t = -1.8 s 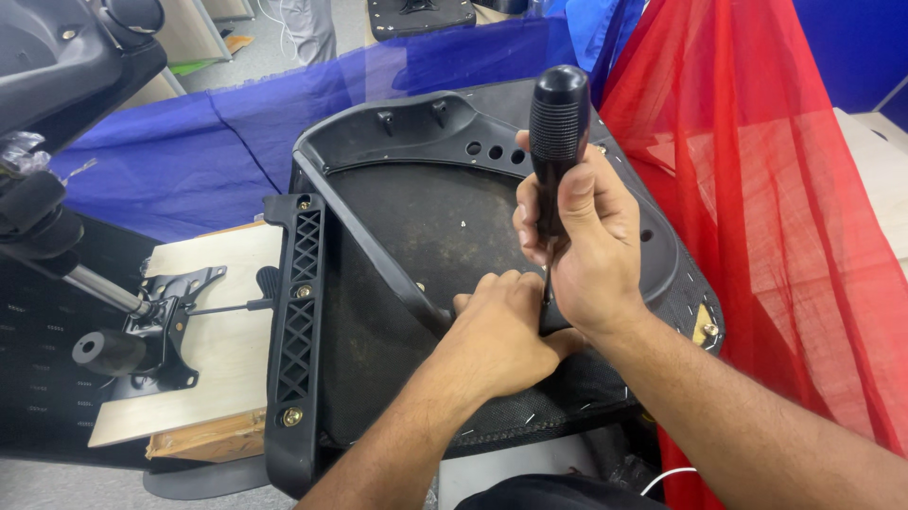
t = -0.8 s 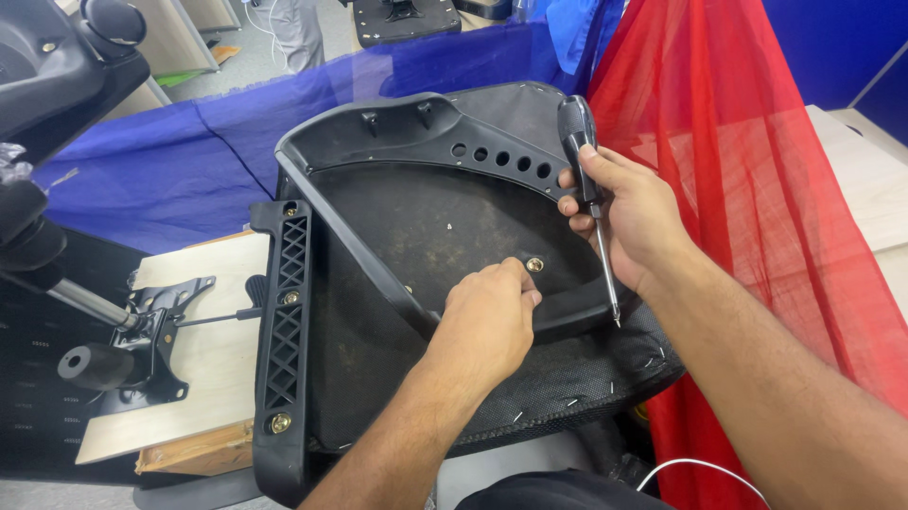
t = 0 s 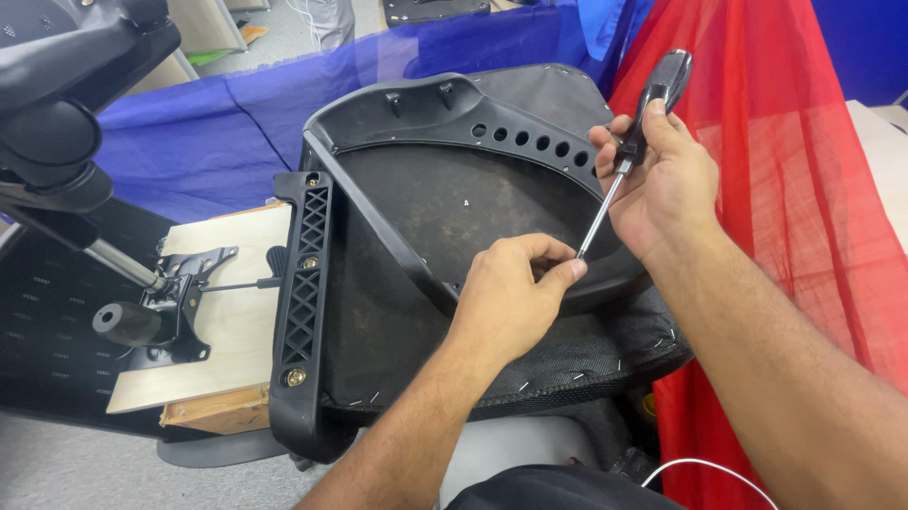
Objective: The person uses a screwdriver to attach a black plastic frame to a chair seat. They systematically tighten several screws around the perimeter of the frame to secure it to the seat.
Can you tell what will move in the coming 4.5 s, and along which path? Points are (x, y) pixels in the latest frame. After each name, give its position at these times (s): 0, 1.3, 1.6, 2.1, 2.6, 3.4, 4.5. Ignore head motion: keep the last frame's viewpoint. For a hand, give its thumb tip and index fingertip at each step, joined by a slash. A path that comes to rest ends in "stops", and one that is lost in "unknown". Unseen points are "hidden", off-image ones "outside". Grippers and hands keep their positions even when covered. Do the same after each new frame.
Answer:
black-handled screwdriver: (634, 139) (667, 125) (662, 123) (657, 133) (650, 130) (709, 82) (701, 101)
small silver screw: (577, 259) hidden (457, 194) stops
left hand: (581, 264)/(570, 255) (461, 206)/(457, 191) (471, 188)/(458, 180) (487, 155)/(476, 154) (491, 162)/(484, 160) (639, 259)/(618, 241) (634, 248)/(634, 258)
right hand: (664, 101)/(642, 108) (684, 98)/(675, 93) (672, 95)/(670, 87) (660, 104)/(682, 86) (653, 108)/(672, 88) (696, 91)/(736, 35) (676, 135)/(724, 58)

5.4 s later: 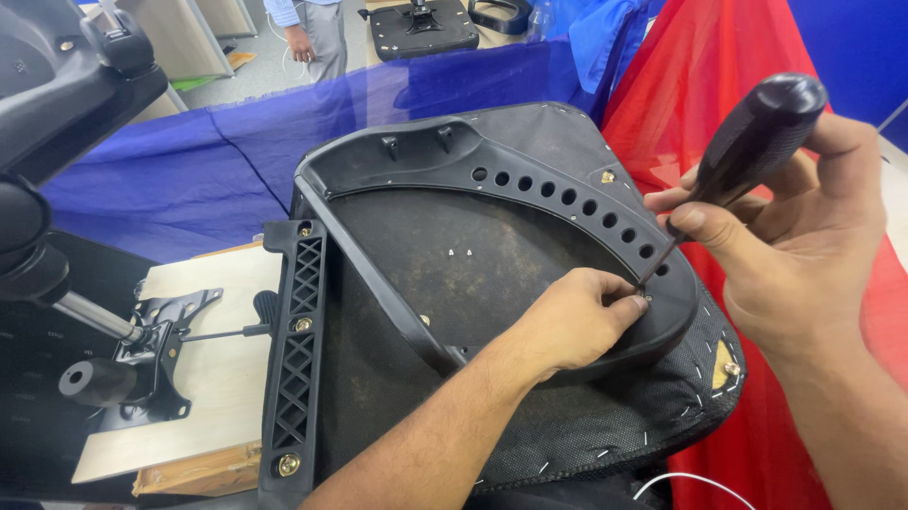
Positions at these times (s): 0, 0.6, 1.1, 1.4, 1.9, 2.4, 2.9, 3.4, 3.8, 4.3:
black-handled screwdriver: (721, 177) (733, 172) (711, 175) (732, 171) (701, 172) (705, 173) (677, 169) (679, 169) (639, 174) (637, 177)
left hand: (642, 304)/(638, 309) (640, 303)/(637, 308) (640, 304)/(637, 310) (640, 304)/(637, 311) (631, 290)/(628, 274) (669, 274)/(666, 260) (675, 286)/(659, 279) (678, 288)/(654, 280) (675, 284)/(646, 271) (674, 278)/(660, 263)
right hand: (678, 201)/(766, 130) (689, 201)/(792, 127) (691, 213)/(712, 143) (680, 210)/(708, 126) (686, 208)/(668, 142) (675, 210)/(673, 128) (646, 217)/(648, 131) (637, 214)/(643, 123) (625, 221)/(621, 157) (622, 226)/(617, 163)

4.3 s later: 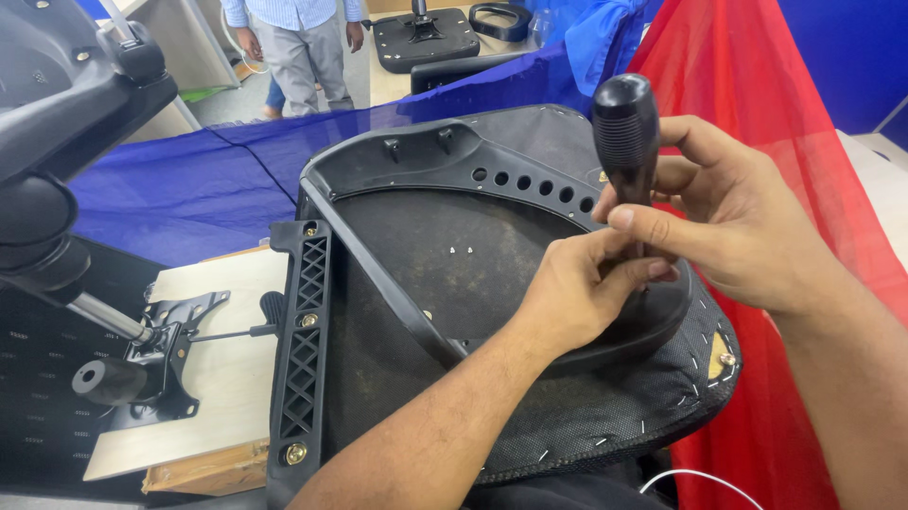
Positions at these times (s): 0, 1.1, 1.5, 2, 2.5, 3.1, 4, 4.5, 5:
black-handled screwdriver: (630, 170) (631, 166) (644, 159) (636, 171) (655, 156) (665, 151) (705, 141) (721, 149) (708, 145)
left hand: (669, 268)/(656, 255) (663, 267)/(646, 250) (663, 256)/(659, 235) (666, 263)/(650, 226) (669, 259)/(660, 247) (685, 324)/(601, 231) (678, 351)/(625, 216) (674, 348)/(615, 213) (671, 348)/(625, 213)
right hand: (617, 217)/(610, 158) (620, 215)/(623, 150) (623, 209)/(628, 128) (620, 220)/(625, 128) (630, 206)/(645, 114) (641, 208)/(638, 154) (674, 178)/(692, 113) (704, 167)/(745, 98) (704, 171)/(758, 86)

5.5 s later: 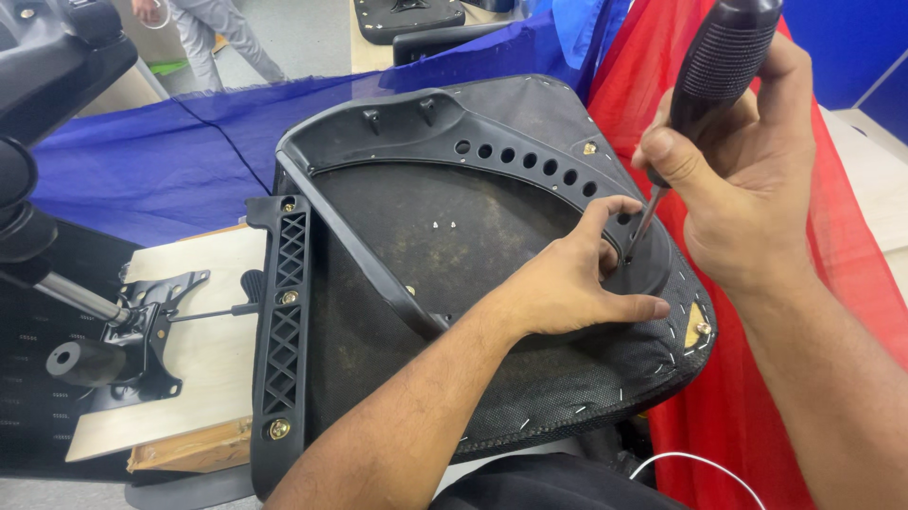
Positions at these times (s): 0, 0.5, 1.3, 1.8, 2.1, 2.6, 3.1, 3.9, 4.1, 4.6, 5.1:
black-handled screwdriver: (701, 102) (733, 100) (769, 85) (755, 179) (681, 230) (687, 227) (684, 229) stops
left hand: (662, 318)/(625, 200) (626, 279)/(623, 246) (617, 270)/(615, 250) (615, 240)/(615, 255) (616, 244)/(618, 262) (629, 273)/(626, 253) (625, 265)/(613, 264) (630, 254)/(617, 252) (628, 260)/(620, 260) (628, 259)/(602, 259) (629, 258)/(620, 250)
right hand: (658, 127)/(722, 37) (693, 119)/(742, 29) (756, 104)/(825, 38) (740, 159)/(762, 129) (644, 220)/(666, 184) (648, 220)/(678, 185) (643, 221)/(675, 185) (642, 220)/(670, 183) (643, 220)/(674, 182) stops

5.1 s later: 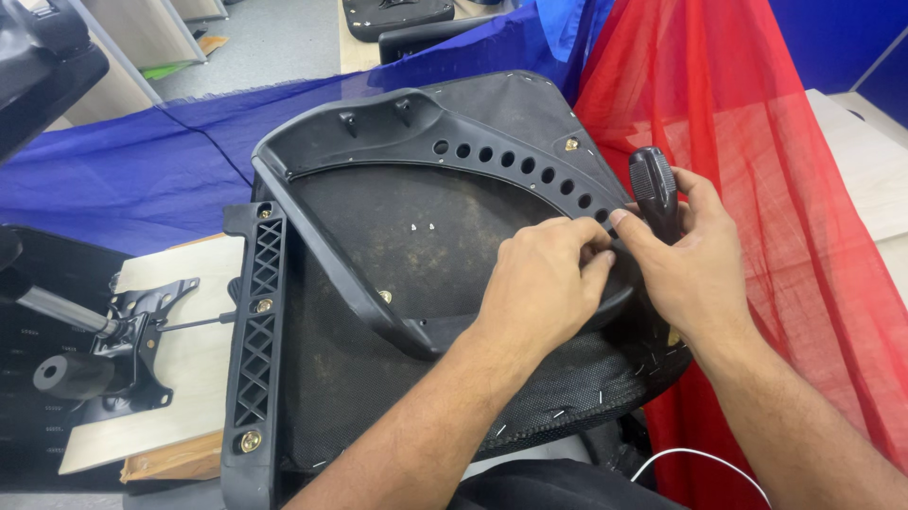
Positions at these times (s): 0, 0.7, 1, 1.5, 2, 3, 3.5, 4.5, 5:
black-handled screwdriver: (661, 220) (659, 219) (655, 217) (657, 218) (656, 215) (656, 216) (659, 214) (675, 234) (662, 326)
black plastic armrest frame: (487, 144) (487, 145) (485, 144) (487, 145) (486, 145) (494, 147) (502, 146) (535, 152) (597, 192)
left hand: (607, 257)/(599, 248) (604, 253)/(581, 263) (606, 252)/(593, 255) (602, 257)/(580, 252) (599, 246)/(579, 262) (481, 225)/(461, 223) (459, 235)/(445, 208) (346, 226)/(310, 171) (371, 197)/(349, 157)
right hand: (618, 218)/(658, 173) (616, 218)/(655, 172) (616, 218)/(654, 172) (616, 219)/(652, 172) (616, 216)/(652, 170) (620, 221)/(640, 175) (623, 220)/(641, 178) (640, 248)/(649, 205) (605, 358)/(626, 282)

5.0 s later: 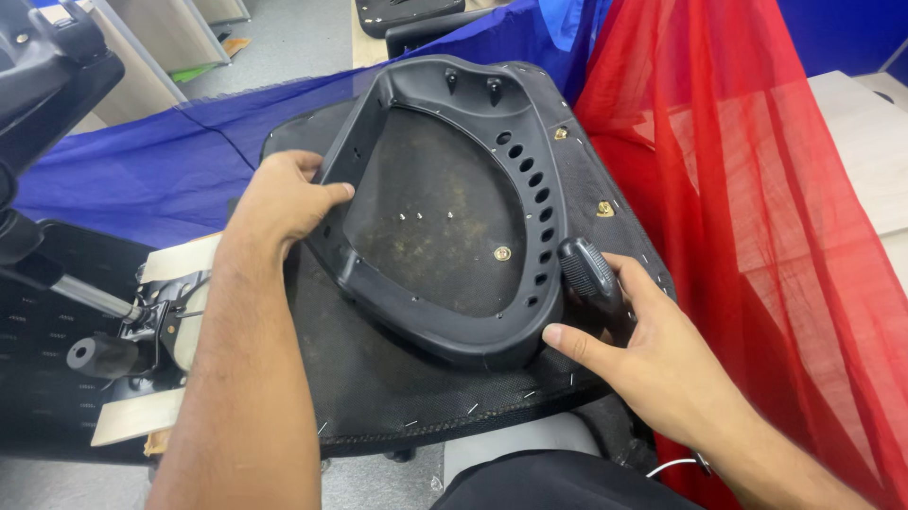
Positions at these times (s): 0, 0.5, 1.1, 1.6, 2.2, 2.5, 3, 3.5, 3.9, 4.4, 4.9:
black-handled screwdriver: (607, 305) (552, 228) (478, 123) (476, 127) (468, 137) (468, 133) (460, 134) (459, 130) (443, 106) (405, 116) (429, 123)
black plastic armrest frame: (545, 177) (502, 258) (503, 263) (506, 265) (481, 291) (464, 307) (474, 323) (478, 320) (481, 326) stops
left hand: (344, 189)/(324, 151) (368, 183)/(350, 149) (502, 317)/(469, 270) (505, 319)/(470, 269) (479, 286)/(477, 286) (473, 282)/(479, 269) (480, 292)/(481, 277) (491, 290)/(477, 309) (493, 293)/(484, 312) (489, 297)/(484, 314) (494, 312)/(488, 323)
right hand: (549, 336)/(578, 264) (541, 257)/(523, 209) (459, 142)/(476, 74) (451, 157)/(485, 66) (455, 172)/(510, 57) (459, 164)/(529, 46) (430, 72)/(450, 65) (449, 70)/(452, 35) (416, 90)/(432, 43) (404, 98)/(409, 46) (431, 103)/(431, 45)

